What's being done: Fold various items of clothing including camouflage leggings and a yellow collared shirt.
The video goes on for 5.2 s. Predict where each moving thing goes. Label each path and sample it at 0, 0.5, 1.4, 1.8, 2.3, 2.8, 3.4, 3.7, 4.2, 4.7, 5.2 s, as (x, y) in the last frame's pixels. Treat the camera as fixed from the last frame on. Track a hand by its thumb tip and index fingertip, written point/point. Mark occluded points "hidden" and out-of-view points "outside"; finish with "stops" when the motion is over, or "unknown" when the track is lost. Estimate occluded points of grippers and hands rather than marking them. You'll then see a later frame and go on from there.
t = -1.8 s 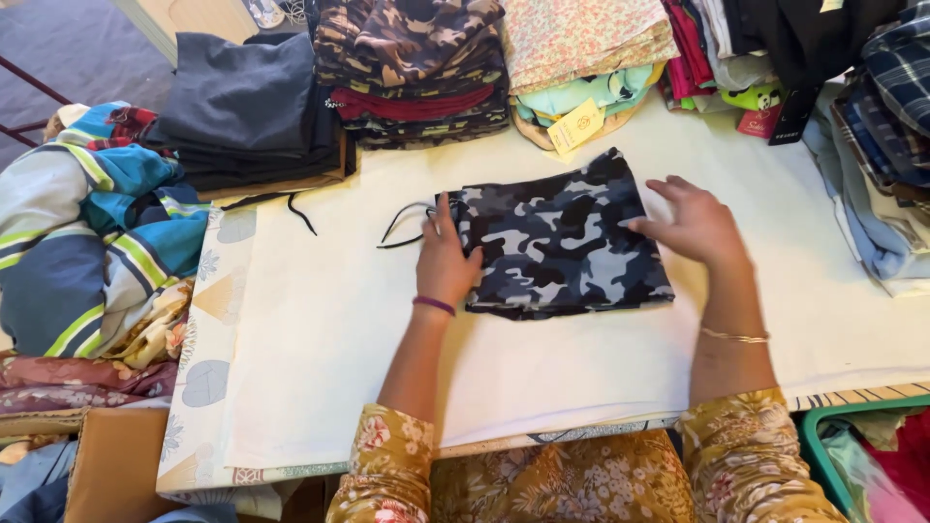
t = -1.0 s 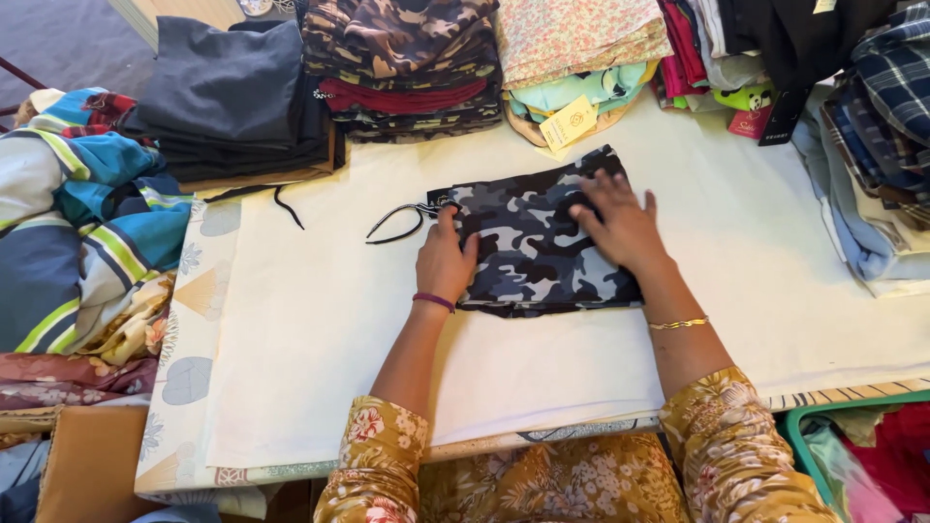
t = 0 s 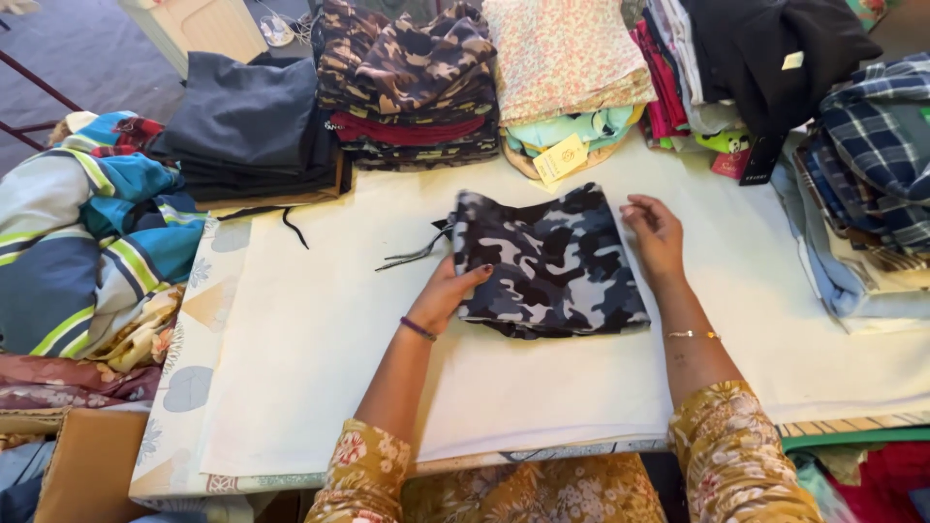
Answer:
blue-grey camouflage leggings: (546, 264) (518, 269) (518, 269) (518, 269) (518, 269) (518, 269) (559, 238) (589, 103) outside (414, 61) (419, 55)
brown camouflage leggings: (404, 58) (404, 58) (412, 62) (410, 67) (409, 65) (411, 75) (407, 55) (416, 56) (433, 84) hidden hidden
left hand: (489, 269)/(488, 246) (432, 129)/(426, 106) (372, 60)/(352, 29) (437, 48)/(422, 44) (425, 75)/(419, 75) (354, 60)/(359, 49) (350, 58)/(329, 40) (362, 71)/(335, 51) (369, 86)/(351, 73) (314, 23)/(318, 14) (336, 44)/(319, 31)
right hand: (627, 211)/(627, 199) (609, 224)/(613, 211) (600, 231)/(606, 214) (597, 235)/(605, 214) (599, 238)/(607, 219) (591, 254)/(610, 244) (631, 214)/(614, 195) (605, 71)/(589, 46) outside (477, 63)/(496, 18) (477, 58)/(506, 18)

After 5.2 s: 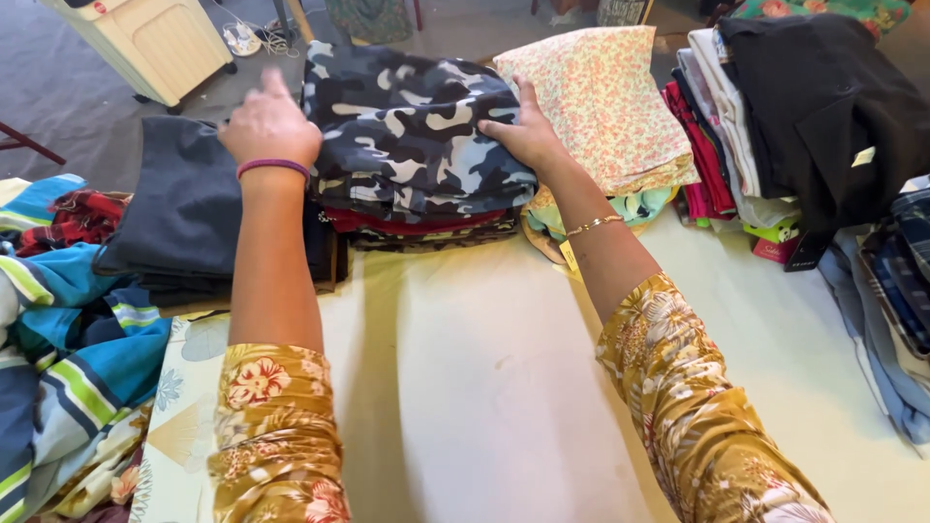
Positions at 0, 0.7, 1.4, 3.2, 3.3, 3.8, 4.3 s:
blue-grey camouflage leggings: (414, 131) (411, 137) (424, 168) (495, 247) stops
pale yellow collared shirt: hidden hidden hidden hidden hidden outside (594, 406)
left hand: (306, 112)/(282, 95) (331, 106)/(294, 64) (368, 169)/(333, 157) unknown
right hand: (482, 126)/(514, 75) (450, 127)/(472, 97) (510, 291)/(509, 244) outside/(589, 503) outside/(586, 502) (675, 453)/(637, 427) (718, 412)/(716, 372)

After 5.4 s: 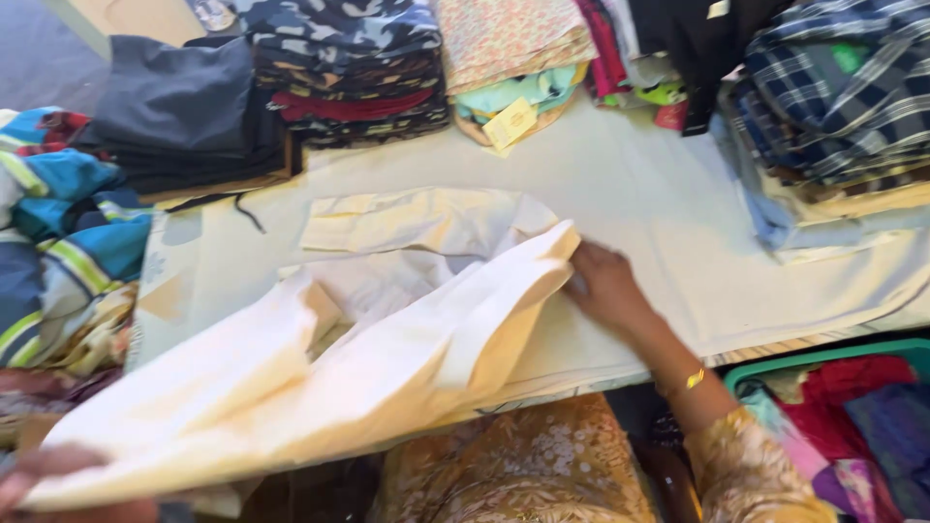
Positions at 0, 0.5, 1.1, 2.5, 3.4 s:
pale yellow collared shirt: (385, 341) (318, 431) (579, 131) (493, 234) (460, 225)
right hand: (558, 291)/(557, 250) (422, 359)/(393, 347) (830, 238)/(829, 211) (635, 313)/(630, 294) (637, 302)/(633, 289)

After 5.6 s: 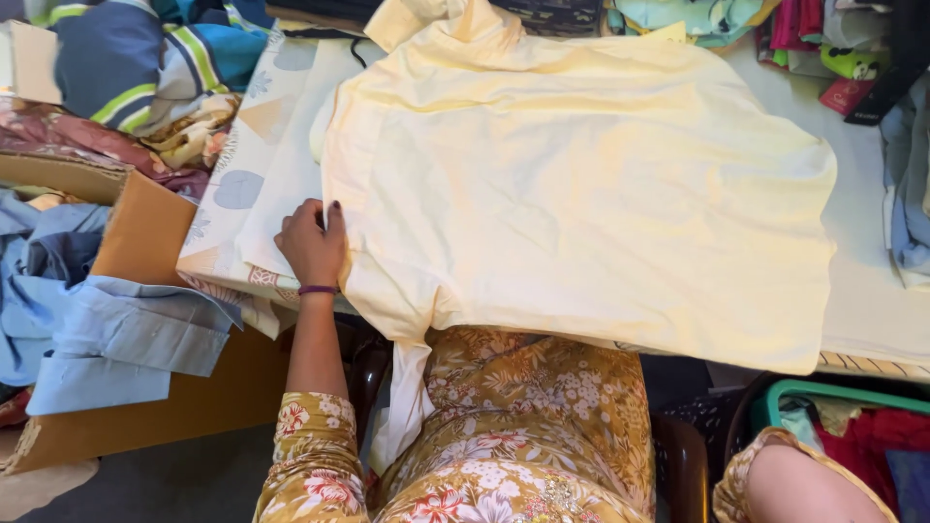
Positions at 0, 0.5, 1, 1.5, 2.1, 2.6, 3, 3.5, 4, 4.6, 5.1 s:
pale yellow collared shirt: (567, 196) (571, 197) (558, 186) (558, 197) (573, 207) (564, 210) (568, 205) (569, 209) (583, 204) stops
left hand: (338, 206)/(330, 215) (341, 208)/(333, 215) (330, 206)/(325, 210) (324, 229)/(311, 207) (501, 180)/(499, 140) (482, 166)/(473, 127) (474, 163)/(469, 127) (498, 173)/(494, 130) (398, 221)/(377, 180) (470, 214)/(440, 167) (397, 236)/(362, 201)

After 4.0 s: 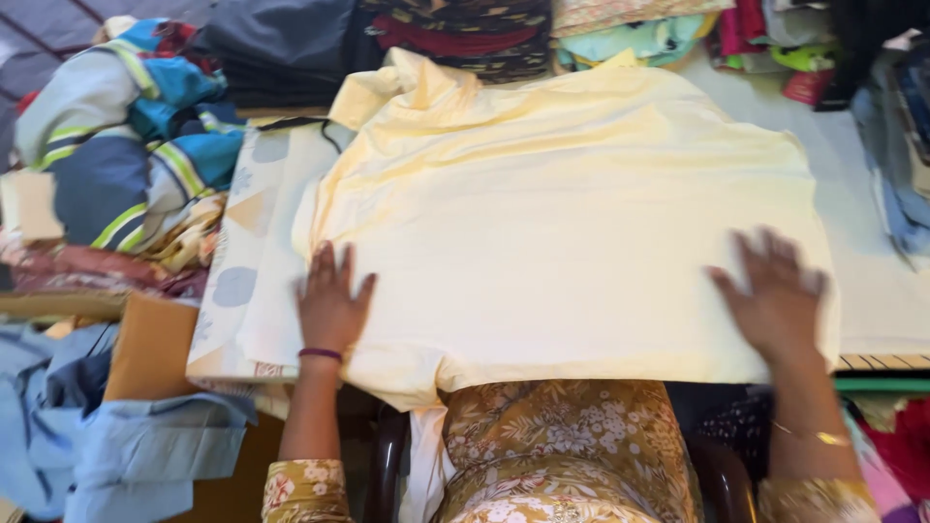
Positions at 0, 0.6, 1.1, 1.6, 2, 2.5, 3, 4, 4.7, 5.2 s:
pale yellow collared shirt: (559, 232) (560, 232) (557, 228) (556, 234) (553, 233) (555, 233) (539, 221) (555, 174) (538, 171) (536, 177)
left hand: (386, 278)/(361, 243) (451, 263)/(415, 224) (388, 293)/(350, 265) (446, 431)/(404, 405) (372, 516)/(386, 456) (287, 515)/(296, 495) (87, 512)/(101, 407) (372, 131)/(341, 100) (317, 259)/(313, 248) (318, 240)/(315, 243)
right hand: (706, 276)/(735, 235) (711, 272)/(747, 239) (685, 281)/(711, 241) (592, 347)/(600, 293) (544, 378)/(538, 316) (609, 359)/(587, 314) (814, 323)/(807, 307) (749, 158)/(766, 164) (770, 231)/(780, 216) (758, 247)/(767, 217)

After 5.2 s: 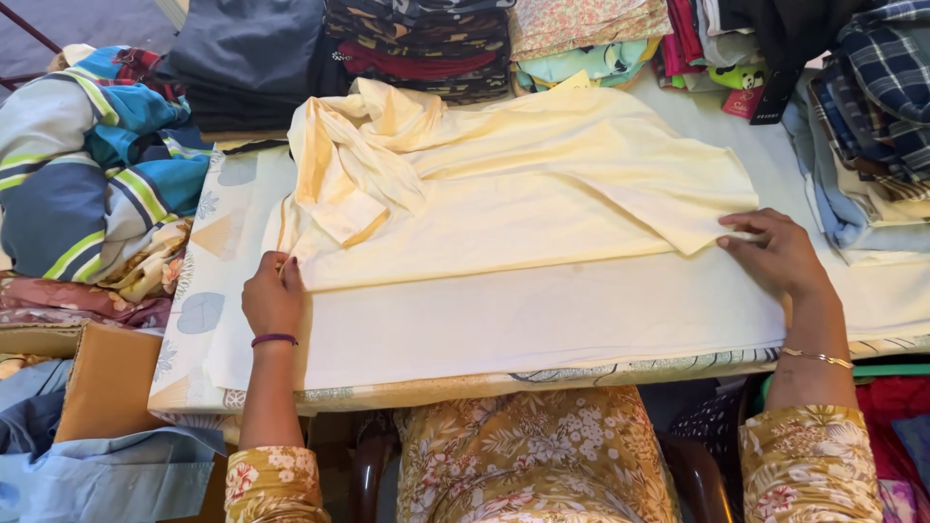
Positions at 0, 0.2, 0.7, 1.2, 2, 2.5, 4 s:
left hand: (290, 260)/(286, 262) (299, 256)/(284, 242) (566, 239)/(567, 203) (616, 261)/(627, 224) (389, 271)/(372, 237) (462, 257)/(466, 222) (549, 241)/(541, 200)
right hand: (716, 248)/(721, 220) (716, 254)/(719, 212) (730, 169)/(738, 180) (577, 221)/(577, 187) (643, 192)/(654, 163) (562, 238)/(560, 198) (606, 219)/(609, 182)

